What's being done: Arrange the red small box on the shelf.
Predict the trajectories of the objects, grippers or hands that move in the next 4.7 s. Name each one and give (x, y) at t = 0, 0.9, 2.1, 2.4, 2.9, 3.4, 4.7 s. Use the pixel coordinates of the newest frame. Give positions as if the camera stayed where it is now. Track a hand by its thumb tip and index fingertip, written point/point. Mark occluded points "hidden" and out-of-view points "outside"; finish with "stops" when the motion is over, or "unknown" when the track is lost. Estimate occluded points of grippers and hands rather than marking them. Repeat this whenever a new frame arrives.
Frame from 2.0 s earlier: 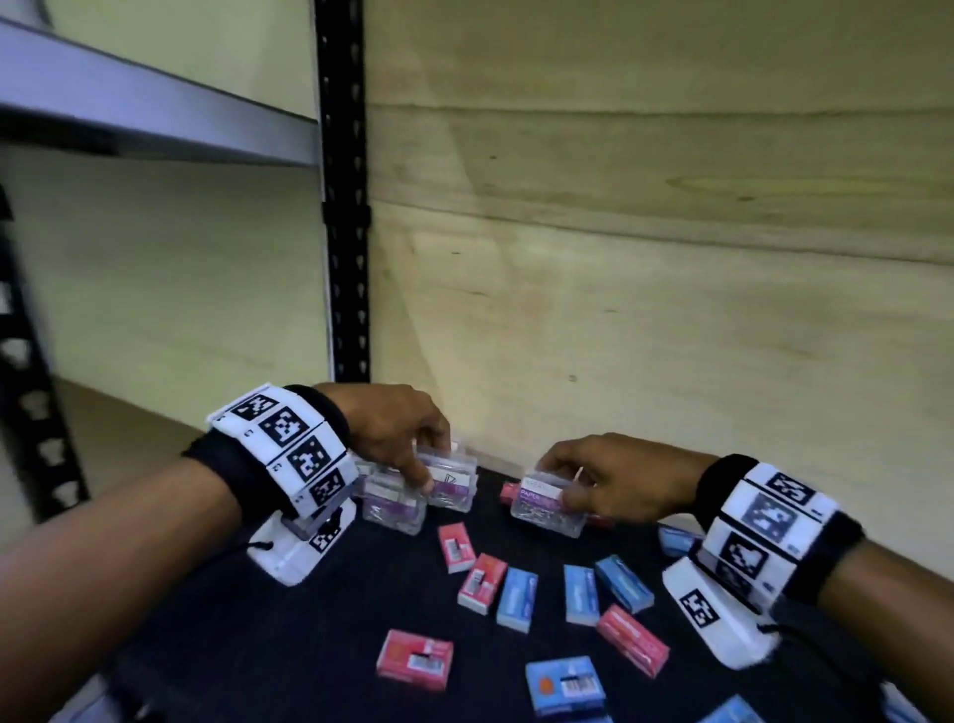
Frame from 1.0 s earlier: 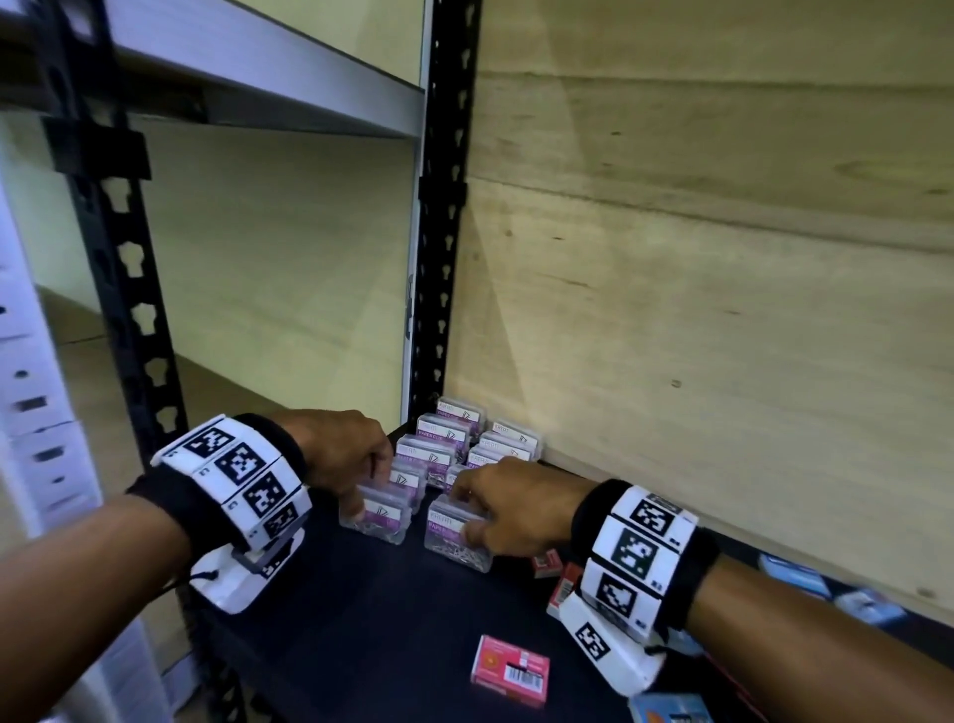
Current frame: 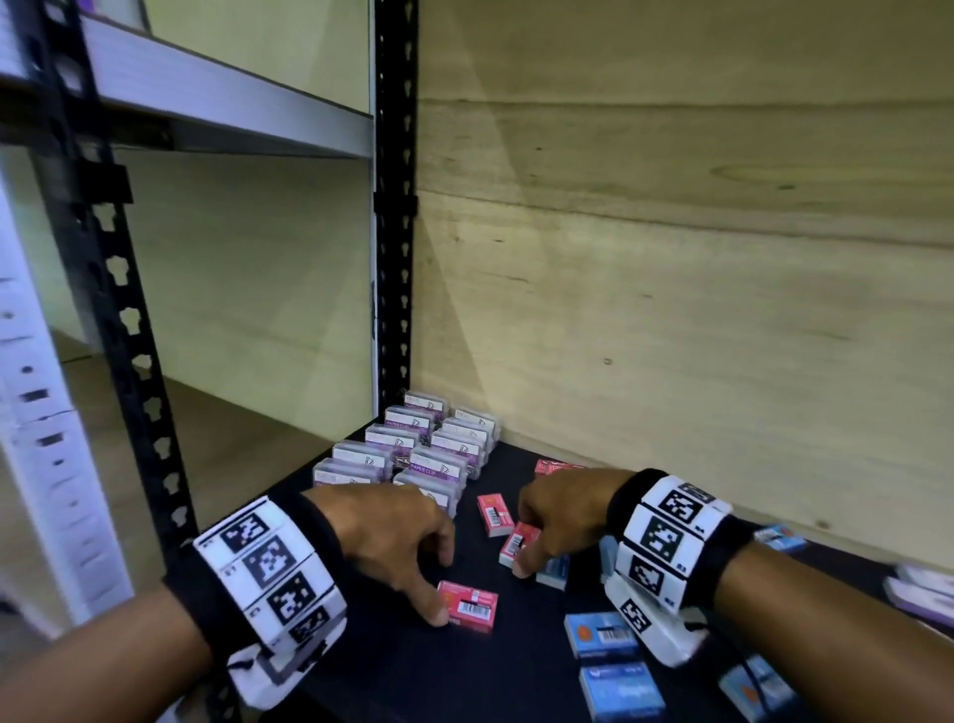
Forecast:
small blue staples box: (553, 571) (609, 533) (858, 581) (836, 574) (837, 577) hidden hidden
small blue staples box: (608, 556) (608, 556) (608, 556) (608, 556) (608, 556) (615, 556) (776, 620)
small blue staples box: (658, 555) (658, 555) (658, 555) (658, 555) (658, 555) (653, 552) (829, 628)
blue staples box with orange dot: (601, 634) (601, 634) (728, 554) (731, 555) (707, 554) stops
left hand: (452, 620)/(454, 566) (570, 620)/(551, 576) (735, 569)/(692, 540) (737, 565)/(698, 536) (611, 518)/(597, 496) (617, 585)/(607, 541) (764, 631)/(747, 565)
right hand: (513, 574)/(541, 536) (599, 565)/(618, 525) (844, 608)/(866, 567) (815, 591)/(878, 582) (732, 551)/(716, 512) (685, 571)/(636, 525) (868, 671)/(821, 596)

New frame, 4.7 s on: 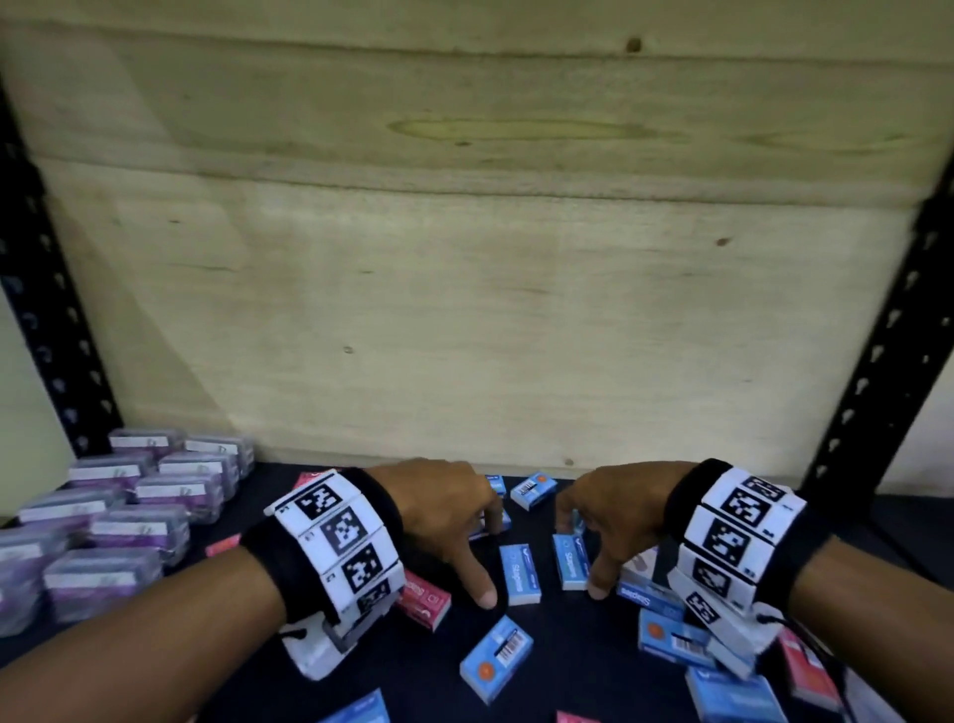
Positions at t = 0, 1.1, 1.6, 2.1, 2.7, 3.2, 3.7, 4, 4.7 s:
small red staples box: (307, 480) (333, 481) (328, 507) (324, 498) (335, 476) (342, 472) (333, 471) (327, 468) (324, 473)
left hand: (500, 598)/(499, 529) (324, 499)/(329, 476) (316, 529)/(334, 496) (307, 523)/(327, 486) (323, 485)/(337, 465) (329, 475)/(345, 461) (321, 479)/(336, 459) (308, 497)/(311, 475) (291, 553)/(298, 518)
right hand: (590, 596)/(563, 533) (408, 497)/(405, 468) (418, 501)/(414, 476) (409, 482)/(411, 483) (408, 457)/(417, 463) (394, 461)/(403, 457) (394, 460)/(403, 456) (395, 475)/(408, 457) (410, 625)/(421, 591)

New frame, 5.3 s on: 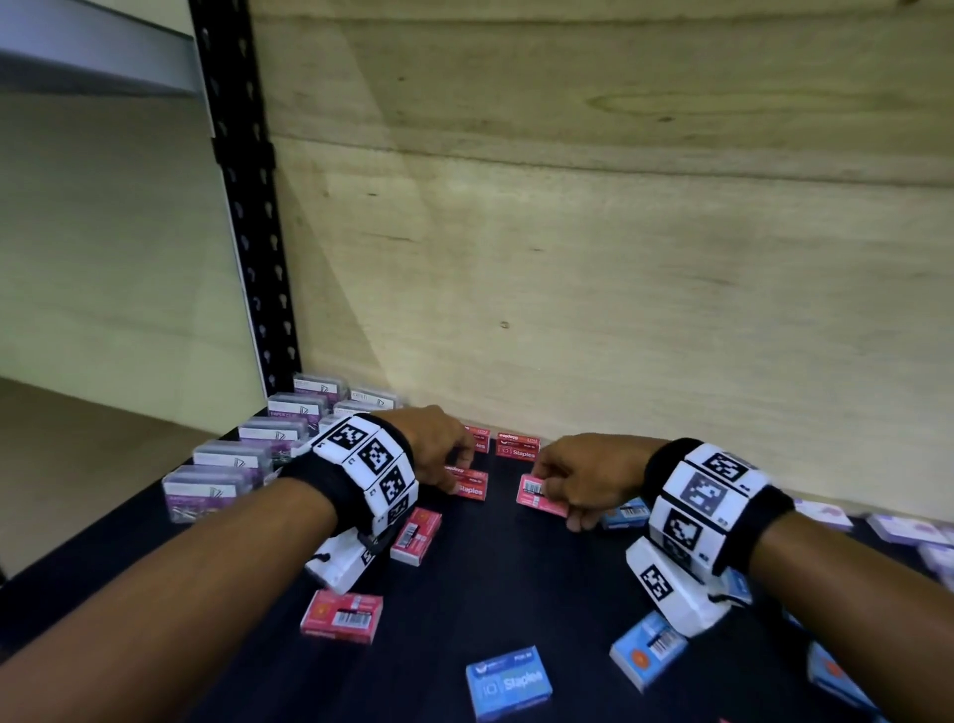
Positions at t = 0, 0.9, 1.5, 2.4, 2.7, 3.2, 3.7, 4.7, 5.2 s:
small red staples box: (517, 446) (517, 446) (517, 446) (517, 446) (518, 443) (543, 444) stops
small red staples box: (467, 483) (465, 483) (473, 471) (475, 464) (475, 464) (475, 464) (478, 461) (485, 455) (485, 455)
small red staples box: (543, 495) (522, 486) (520, 474) (524, 473) (524, 473) (524, 473) (525, 474) hidden hidden
left hand: (462, 485)/(465, 464) (460, 489)/(456, 468) (467, 476)/(464, 461) (454, 440)/(463, 422) (461, 427)/(471, 411) (478, 436)/(484, 425) (464, 458)/(465, 439) (378, 491)/(381, 465) (373, 522)/(368, 488)
right hand: (542, 485)/(543, 499) (526, 482)/(530, 477) (537, 486)/(544, 467) (545, 439)/(544, 432) (534, 450)/(545, 450) (557, 457)/(571, 453) (532, 454)/(547, 450) (457, 530)/(442, 500) (448, 535)/(416, 516)

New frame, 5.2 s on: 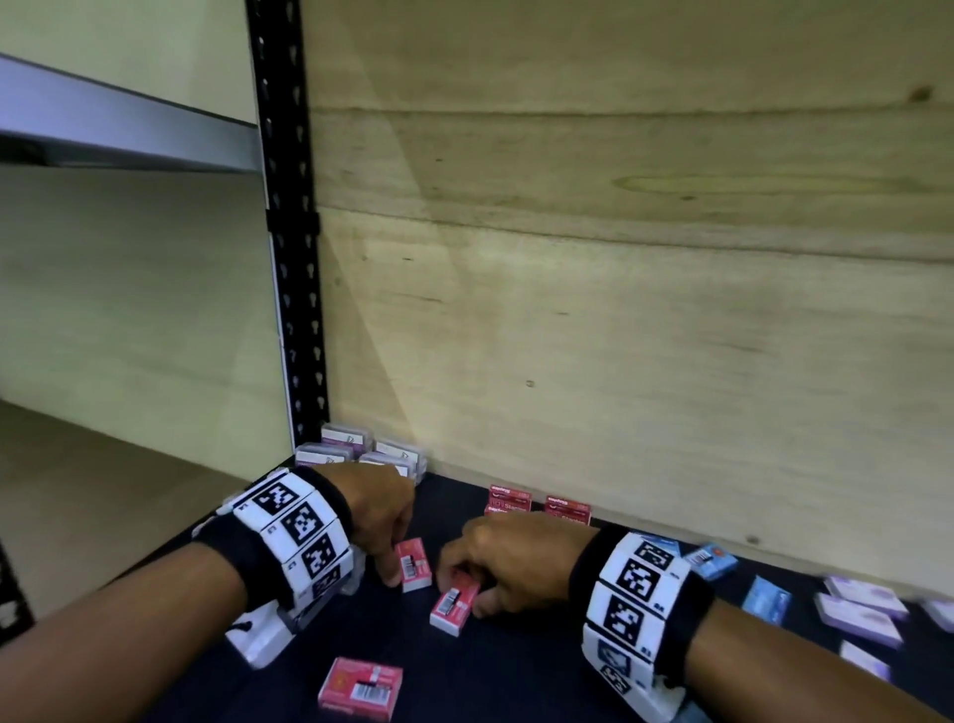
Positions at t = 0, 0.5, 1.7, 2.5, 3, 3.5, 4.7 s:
small red staples box: (413, 564) (442, 576) (469, 564) (482, 551) (491, 560) (485, 558) (492, 550)
small red staples box: (455, 602) (527, 609) (569, 574) (568, 557) (574, 568) (566, 557) (565, 566)
left hand: (395, 584)/(390, 546) (430, 594)/(435, 562) (469, 551)/(467, 555) (483, 546)/(528, 526) (487, 562)/(503, 545) (478, 557)/(484, 545) (428, 623)/(434, 590)
right hand: (471, 602)/(439, 579) (540, 617)/(511, 585) (574, 567)/(589, 586) (576, 553)/(584, 549) (573, 570)/(582, 556) (575, 580)/(577, 541) (627, 623)/(633, 596)

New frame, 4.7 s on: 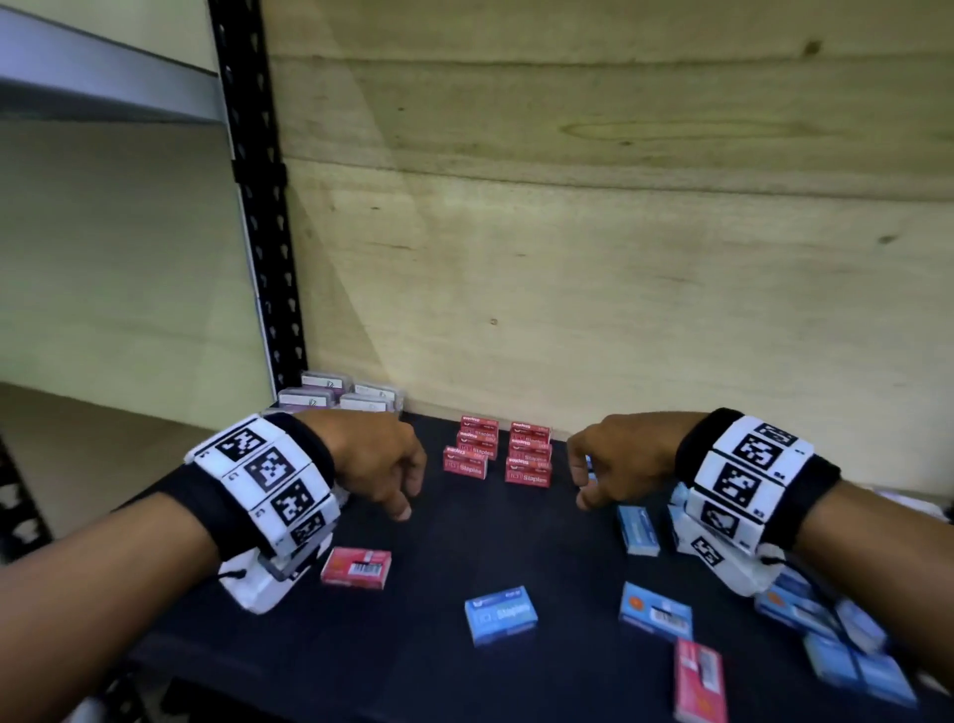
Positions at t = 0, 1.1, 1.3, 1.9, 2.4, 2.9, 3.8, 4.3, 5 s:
small red staples box: (356, 566) (416, 556) (418, 545) (415, 541) (413, 543) (411, 520) (469, 478) (462, 481) (458, 478)
small red staples box: (699, 681) (670, 659) (656, 655) (652, 626) (635, 601) (585, 536) (533, 489) stops
left hand: (411, 514)/(415, 492) (413, 566)/(430, 548) (416, 551)/(429, 542) (411, 549)/(445, 522) (404, 545)/(448, 542) (404, 519)/(446, 496) (463, 481)/(478, 466) (451, 475)/(474, 458) (743, 532)/(734, 513)
right hand: (575, 503)/(581, 484) outside/(650, 645) (666, 686)/(626, 650) (650, 671)/(636, 638) (645, 605)/(617, 594) (585, 532)/(551, 509) (529, 480)/(519, 461) (530, 485)/(519, 456) (933, 558)/(911, 523)

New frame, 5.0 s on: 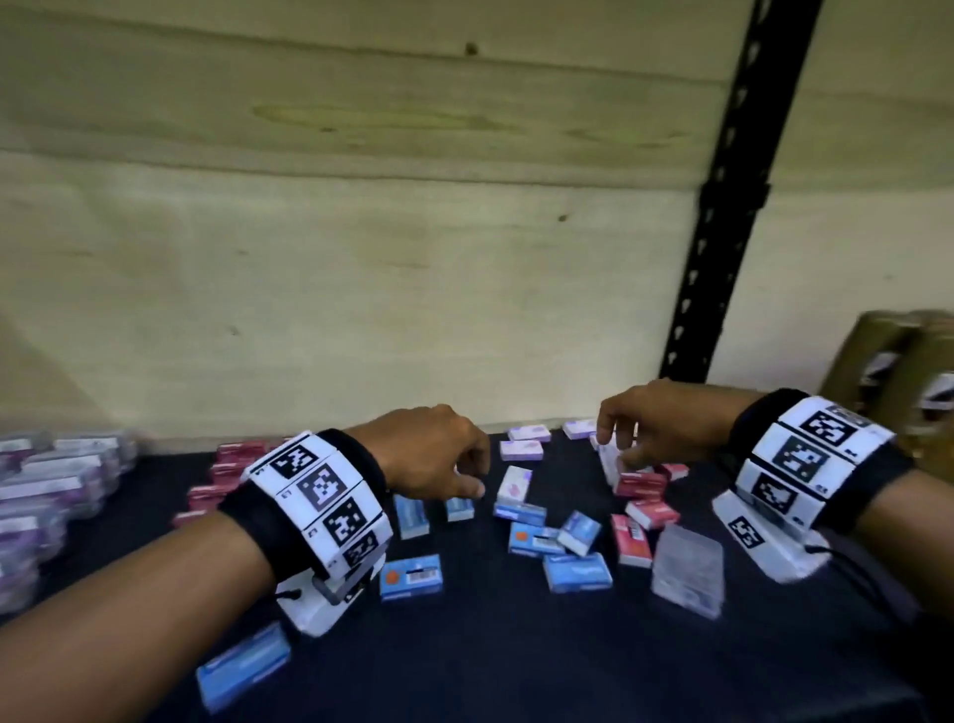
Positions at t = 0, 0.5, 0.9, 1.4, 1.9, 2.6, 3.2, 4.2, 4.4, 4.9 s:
small red staples box: (630, 540) (630, 540) (630, 538) (600, 502) (389, 493) (164, 589) (166, 589) (182, 569) (192, 560) (192, 557)
small red staples box: (641, 483) (642, 482) (640, 484) (634, 467) (489, 468) (303, 538) (309, 539) (281, 543) stops
left hand: (485, 489)/(482, 473) (645, 548)/(589, 519) (638, 564)/(607, 517) (609, 524)/(580, 483) (397, 517)/(381, 474) (168, 619)/(174, 560) (157, 612)/(139, 595) (177, 551)/(188, 549) (184, 542)/(191, 548) (181, 547)/(191, 523)
right hand: (616, 465)/(601, 443) (663, 484)/(651, 463) (654, 485)/(648, 474) (646, 462)/(646, 456) (504, 462)/(499, 458) (322, 530)/(312, 527) (332, 542)/(337, 525) (304, 547)/(314, 525) (301, 546)/(309, 523) (317, 546)/(321, 506)

